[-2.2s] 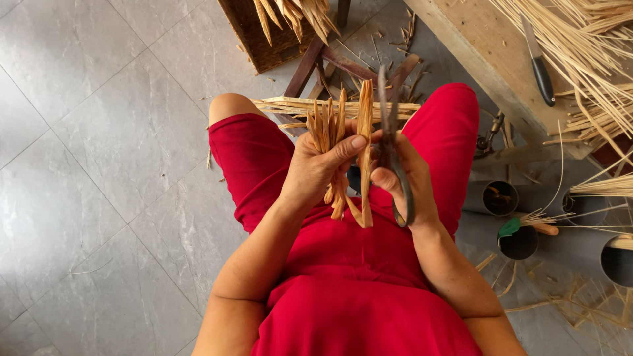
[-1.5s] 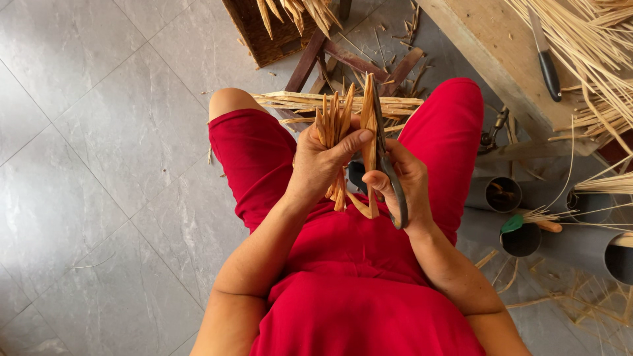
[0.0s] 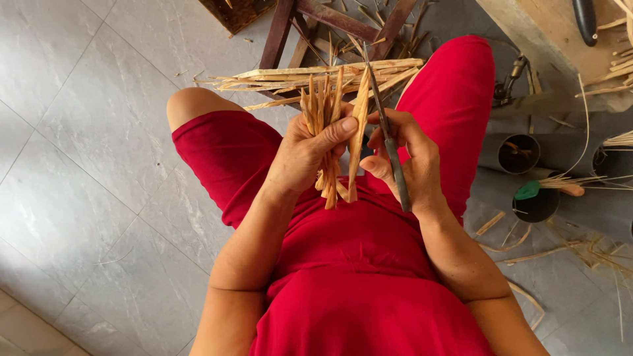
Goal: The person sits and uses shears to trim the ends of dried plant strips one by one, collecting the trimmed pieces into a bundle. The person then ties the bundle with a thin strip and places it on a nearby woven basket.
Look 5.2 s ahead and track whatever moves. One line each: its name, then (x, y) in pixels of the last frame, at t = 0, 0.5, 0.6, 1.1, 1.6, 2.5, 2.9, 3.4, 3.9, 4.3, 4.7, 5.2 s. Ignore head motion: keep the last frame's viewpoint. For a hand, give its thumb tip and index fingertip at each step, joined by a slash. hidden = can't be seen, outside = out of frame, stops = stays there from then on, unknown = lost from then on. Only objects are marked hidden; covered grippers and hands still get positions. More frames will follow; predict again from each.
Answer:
metal shears: (390, 140) (390, 133) (422, 110) (490, 83) (479, 82) (473, 84) (456, 83) (478, 86) (416, 134) (365, 146) (365, 144) (374, 141)
bundle of trimmed dried strips: (324, 131) (325, 135) (297, 121) (201, 82) (278, 110) (336, 174) (354, 149) (352, 164) (317, 144) (302, 136) (303, 137) (315, 137)
dried plant strip: hidden hidden hidden hidden hidden (404, 140) (404, 118) (394, 148) (353, 144) (339, 133) (342, 134) (353, 134)
left hand: (349, 121)/(354, 116) (348, 124)/(355, 120) (308, 105)/(313, 100) (247, 71)/(261, 38) (350, 92)/(351, 82) (373, 174)/(381, 176) (393, 155)/(380, 134) (387, 168)/(380, 164) (345, 136)/(346, 124) (328, 117)/(331, 114) (330, 120)/(337, 110) (347, 127)/(350, 118)
right hand: (364, 165)/(376, 119) (365, 157)/(375, 121) (402, 137)/(401, 114) (487, 99)/(459, 90) (467, 93)/(457, 82) (432, 136)/(438, 83) (401, 123)/(424, 83) (419, 120)/(446, 83) (383, 160)/(406, 103) (343, 182)/(361, 127) (342, 177)/(356, 123) (347, 169)/(361, 123)

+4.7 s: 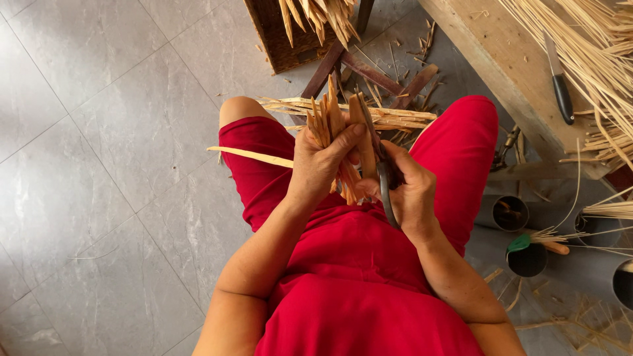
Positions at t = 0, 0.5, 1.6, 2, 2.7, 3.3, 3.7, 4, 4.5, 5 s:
metal shears: (380, 158) (387, 158) (401, 132) (397, 147) (390, 155) (403, 145) (495, 132) (485, 134) (482, 136) (468, 131)
bundle of trimmed dried strips: (330, 140) (340, 143) (346, 143) (339, 133) (347, 141) (352, 142) (269, 54) (304, 94) (316, 116) (315, 102)
dried plant strip: (363, 143) (372, 146) (381, 151) (371, 134) (377, 141) (380, 144) hidden hidden hidden hidden
left hand: (357, 129)/(363, 124) (369, 137)/(371, 133) (373, 142)/(388, 132) (367, 127)/(367, 121) (376, 136)/(375, 135) (376, 142)/(376, 140) (292, 44)/(280, 35) (363, 84)/(364, 80) (349, 105)/(348, 107) (349, 92)/(347, 88)
right hand: (356, 182)/(374, 141) (360, 178)/(378, 142) (383, 167)/(371, 150) (386, 173)/(381, 140) (373, 177)/(379, 147) (386, 166)/(389, 144) (496, 138)/(471, 135) (475, 141)/(461, 138) (472, 140)/(460, 135) (452, 138)/(445, 133)

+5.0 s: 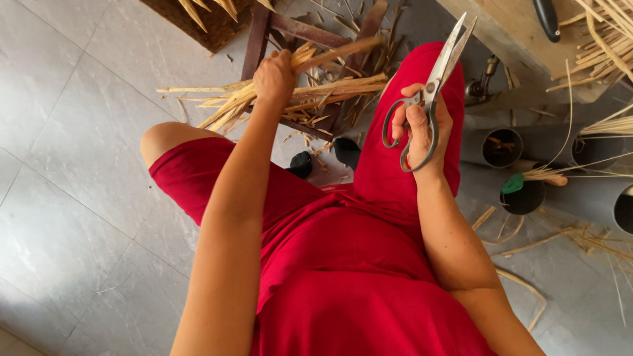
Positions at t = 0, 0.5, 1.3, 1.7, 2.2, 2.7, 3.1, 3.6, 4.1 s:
metal shears: (430, 91) (441, 73) (354, 141) (327, 153) (333, 156) (348, 138) (349, 128) (341, 160) (341, 156)
bundle of trimmed dried strips: (259, 85) (293, 156) (287, 144) (268, 139) (278, 146) (281, 150) (282, 162) (280, 147) (285, 147)
dried plant strip: (321, 59) (377, 99) (323, 150) (311, 143) (321, 156) (323, 159) (338, 176) (328, 169) (329, 168)
left hand: (293, 62)/(289, 57) (315, 155)/(305, 148) (310, 130)/(311, 119) (294, 127)/(300, 131) (304, 134)/(309, 126) (307, 139)/(312, 130) (311, 157)/(323, 133) (311, 142)/(310, 127) (314, 143)/(312, 132)
right hand: (412, 107)/(406, 95) (402, 94)/(413, 72) (324, 178)/(342, 118) (307, 192)/(328, 138) (312, 186)/(324, 141) (324, 174)/(332, 135) (341, 177)/(331, 138) (333, 197)/(328, 147) (326, 187)/(326, 150)

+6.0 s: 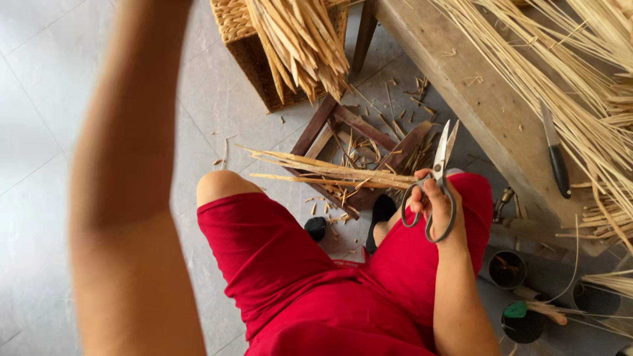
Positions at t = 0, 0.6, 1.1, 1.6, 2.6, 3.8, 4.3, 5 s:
metal shears: (438, 172) (436, 174) (472, 185) (469, 190) (440, 210) (381, 247) (382, 249) (393, 236)
dried plant strip: hidden hidden hidden (346, 175) (380, 252) (369, 246) (369, 251) (368, 251)
right hand: (430, 182)/(419, 176) (427, 185)/(417, 179) (474, 206)/(445, 187) (473, 209)/(448, 186) (400, 223)/(416, 203) (355, 279)/(384, 231) (357, 280)/(379, 235) (372, 267)/(378, 235)

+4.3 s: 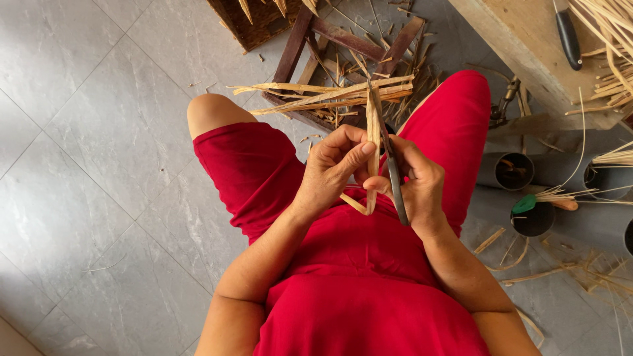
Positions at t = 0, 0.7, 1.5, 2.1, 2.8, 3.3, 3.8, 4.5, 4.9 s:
metal shears: (387, 148) (397, 134) (381, 151) (385, 147) (456, 118) (452, 117) (445, 116) (410, 127) (386, 143)
dried plant strip: (373, 153) (372, 154) (371, 151) (377, 153) (310, 73) (343, 92) (345, 79) (336, 145) (331, 130)
dried plant strip: hidden hidden hidden hidden hidden hidden (372, 67) (384, 121) (365, 133)
left hand: (366, 146)/(371, 148) (365, 147)/(372, 140) (361, 137)/(363, 136) (368, 140)/(368, 144) (309, 85)/(312, 83) (360, 82)/(357, 83) (364, 74)/(354, 71) (366, 147)/(365, 147) (362, 121)/(366, 124)
right hand: (364, 183)/(382, 138) (378, 169)/(380, 139) (361, 179)/(373, 137) (368, 180)/(374, 142) (431, 131)/(444, 112) (432, 128)/(444, 109) (422, 131)/(437, 109) (389, 154)/(403, 112) (363, 178)/(384, 125)

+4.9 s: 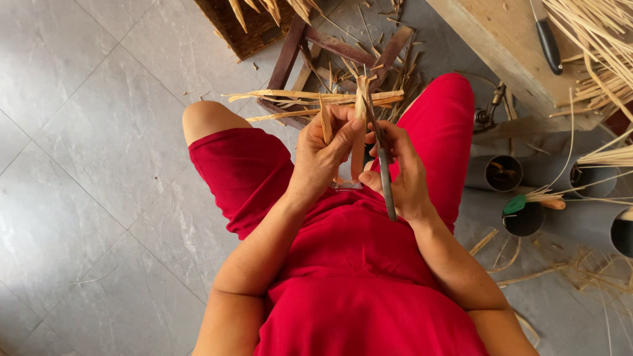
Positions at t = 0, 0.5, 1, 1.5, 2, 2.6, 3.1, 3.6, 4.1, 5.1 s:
metal shears: (379, 143) (370, 146) (376, 149) (385, 133) (384, 136) (387, 138) (372, 147) (374, 148) (383, 142) (456, 120)
dried plant strip: (326, 131) (322, 132) (328, 135) (327, 136) (342, 147) (329, 136) (326, 136) (330, 137) (338, 143) (330, 115)
dried plant strip: (359, 133) (358, 134) (364, 137) (362, 148) (367, 134) (366, 119) (358, 131) (364, 134) (372, 133) (338, 112)
left hand: (355, 122)/(360, 124) (352, 125)/(354, 129) (360, 135)/(359, 139) (356, 135)/(364, 136) (373, 143)/(360, 129) (357, 133)/(356, 124) (349, 128)/(353, 132) (355, 132)/(357, 138) (362, 139)/(362, 145) (352, 116)/(348, 105)
right hand: (358, 177)/(377, 126) (349, 177)/(372, 134) (354, 177)/(375, 134) (368, 170)/(366, 142) (363, 161)/(374, 135) (364, 162)/(375, 133) (354, 170)/(364, 137) (361, 173)/(363, 142) (371, 167)/(368, 147) (437, 124)/(438, 119)

